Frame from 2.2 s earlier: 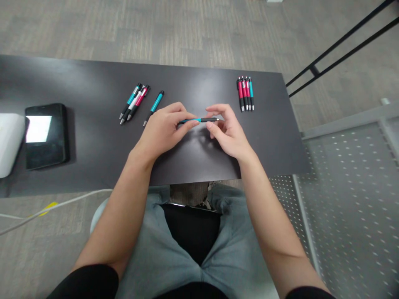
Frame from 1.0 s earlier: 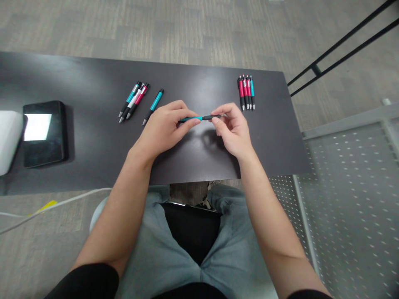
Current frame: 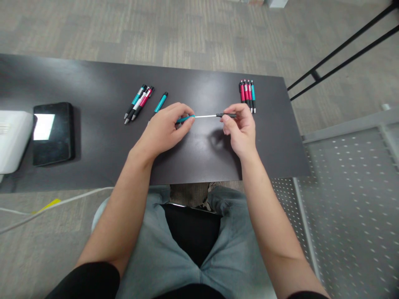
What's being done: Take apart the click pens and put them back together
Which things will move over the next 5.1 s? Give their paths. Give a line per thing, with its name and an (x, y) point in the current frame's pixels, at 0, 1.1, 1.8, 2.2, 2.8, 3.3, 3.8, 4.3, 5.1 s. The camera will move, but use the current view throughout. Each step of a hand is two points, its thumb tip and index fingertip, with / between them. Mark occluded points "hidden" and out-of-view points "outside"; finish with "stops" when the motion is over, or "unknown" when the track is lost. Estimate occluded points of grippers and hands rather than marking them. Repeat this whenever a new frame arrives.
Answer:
teal pen barrel: (185, 120) (156, 113) (147, 112) (153, 113) (152, 111) (153, 111) (154, 112) (163, 116) (184, 109)
black pen grip: (226, 115) (201, 126) (185, 132) (185, 128) stops
white ink refill: (206, 116) (184, 103) (176, 103) (181, 105) (181, 100) (181, 100) (181, 101) (191, 107) (202, 119)
small metal spring: hidden (195, 100) (183, 99) (190, 102) (203, 116) (191, 131) stops
left hand: (193, 120)/(193, 120) (168, 108)/(168, 113) (158, 108)/(159, 114) (164, 110)/(165, 115) (166, 106)/(164, 112) (166, 106)/(165, 112) (167, 107)/(165, 112) (177, 113)/(174, 118) (189, 110)/(194, 111)
right hand: (221, 114)/(222, 112) (197, 131)/(200, 129) (184, 137)/(179, 130) (186, 124)/(197, 118) (200, 116)/(203, 117) (193, 132)/(191, 131) (198, 136)/(189, 130) (190, 128)/(192, 116) (207, 127)/(207, 127)

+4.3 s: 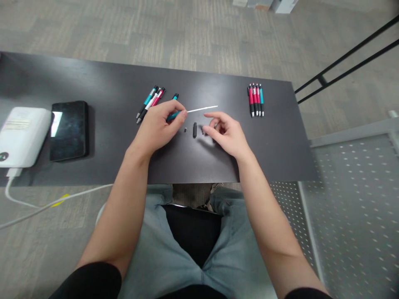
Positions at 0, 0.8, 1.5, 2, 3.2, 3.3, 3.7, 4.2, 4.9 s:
teal pen barrel: (174, 116) (195, 110) (209, 129) (228, 123) (231, 125) (245, 123) (248, 124) (232, 121) (268, 115)
white ink refill: (202, 109) (211, 121) (209, 125) (208, 129) stops
left hand: (188, 114)/(184, 118) (200, 112)/(205, 113) (219, 139)/(218, 130) (228, 126)/(218, 122) (183, 101)/(183, 102) (168, 93)/(166, 94) (161, 96)/(156, 96) (163, 103)/(160, 101) (171, 104)/(168, 104)
right hand: (199, 129)/(201, 118) (215, 129)/(215, 128) (203, 134)/(205, 128) (227, 123)/(222, 120) (224, 124)/(225, 126) (222, 124)/(225, 123) (233, 119)/(231, 124) (228, 117)/(224, 120) (274, 108)/(233, 99)

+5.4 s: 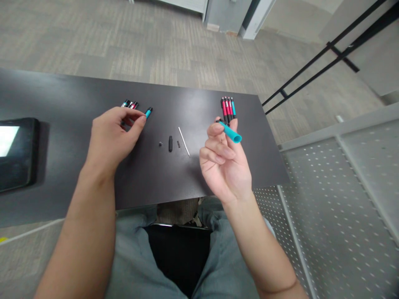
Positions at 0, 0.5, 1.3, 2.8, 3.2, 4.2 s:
teal pen barrel: (230, 132) (229, 131) (228, 133) (212, 131) (211, 133) (210, 135)
teal click pen: (147, 115) (147, 115) (147, 115) (147, 115) (147, 115) (139, 120)
teal click pen: (125, 104) (125, 104) (123, 107) (128, 108) (118, 99) (96, 118)
left hand: (144, 119)/(145, 118) (144, 121)/(146, 118) (117, 111)/(117, 109) (126, 114)/(129, 111) (119, 109)/(116, 105) (140, 129)/(142, 124)
right hand: (229, 114)/(218, 123) (230, 114)/(216, 130) (226, 112)/(217, 121) (207, 122)/(220, 118) stops

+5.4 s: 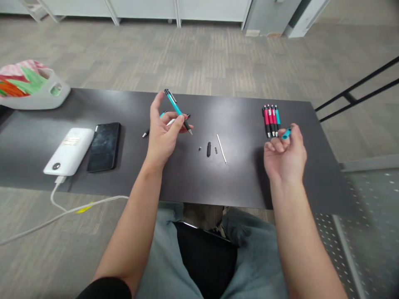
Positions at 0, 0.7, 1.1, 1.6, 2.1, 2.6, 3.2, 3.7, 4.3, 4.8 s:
teal pen barrel: (287, 134) (245, 144) (245, 144) (287, 146) (287, 144) (289, 147) (325, 166) (271, 145) (238, 153) (240, 154)
teal click pen: (178, 111) (180, 119) (185, 121) (187, 129) (188, 129) (188, 130) (188, 129) (189, 127) (208, 126) (224, 150)
left hand: (186, 113)/(167, 91) (190, 124)/(175, 103) (189, 129)/(183, 114) (187, 138)/(186, 121) (189, 139)/(188, 125) (188, 137)/(184, 124) (188, 138)/(186, 125) (192, 132)/(189, 123) (209, 134)/(206, 129) (224, 156)/(216, 151)
right hand: (293, 122)/(288, 126) (244, 137)/(272, 122) (239, 139)/(256, 125) (295, 122)/(253, 121) (288, 135)/(255, 125) (290, 125)/(269, 128) (308, 138)/(284, 134) (272, 126)/(279, 128) (231, 146)/(238, 138) (221, 156)/(242, 139)

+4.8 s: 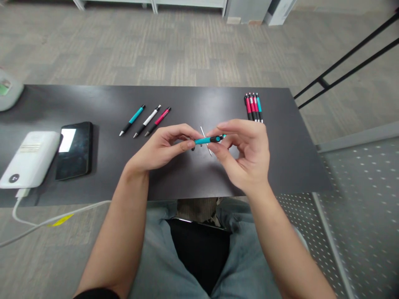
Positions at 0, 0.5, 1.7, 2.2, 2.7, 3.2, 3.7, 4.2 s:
teal pen barrel: (224, 144) (225, 144) (226, 141) (225, 135) (225, 135) (224, 135) (248, 122) (249, 126)
teal click pen: (204, 141) (226, 129) (156, 116) (160, 118) stops
left hand: (206, 147)/(199, 143) (207, 155)/(202, 139) (147, 128)/(147, 124) (199, 147)/(199, 138) (194, 136)/(196, 132) (198, 145)/(200, 143) (212, 150)/(214, 154) (210, 146)/(208, 147)
right hand: (199, 147)/(221, 128) (239, 113)/(252, 107) (218, 140)/(221, 132) (220, 137)/(220, 132) (209, 144)/(212, 145) (224, 142)/(220, 130) (235, 120)/(236, 117) (237, 122)/(237, 121)

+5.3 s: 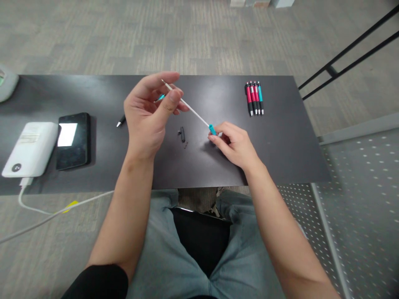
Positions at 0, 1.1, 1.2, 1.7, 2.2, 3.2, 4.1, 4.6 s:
teal pen barrel: (214, 131) (216, 129) (214, 131) (215, 128) (215, 129) (215, 129) (220, 126) (216, 128)
white ink refill: (186, 105) (206, 115) (205, 116) (204, 115) (204, 115) (206, 117) (212, 110) (206, 115)
small metal spring: (186, 145) hidden hidden hidden hidden hidden (187, 142) (189, 126)
left hand: (185, 92)/(177, 79) (213, 115)/(200, 110) (211, 114)/(198, 108) (212, 109)/(199, 106) (216, 110)/(200, 107) (219, 126)/(207, 112) (199, 150)/(187, 139) (197, 124)/(180, 121)
right hand: (206, 136)/(210, 140) (208, 137)/(205, 136) (207, 138)/(203, 137) (212, 131)/(204, 133) (210, 137)/(209, 132) (212, 136)/(209, 130) (212, 132)/(217, 128) (210, 134)/(213, 131)

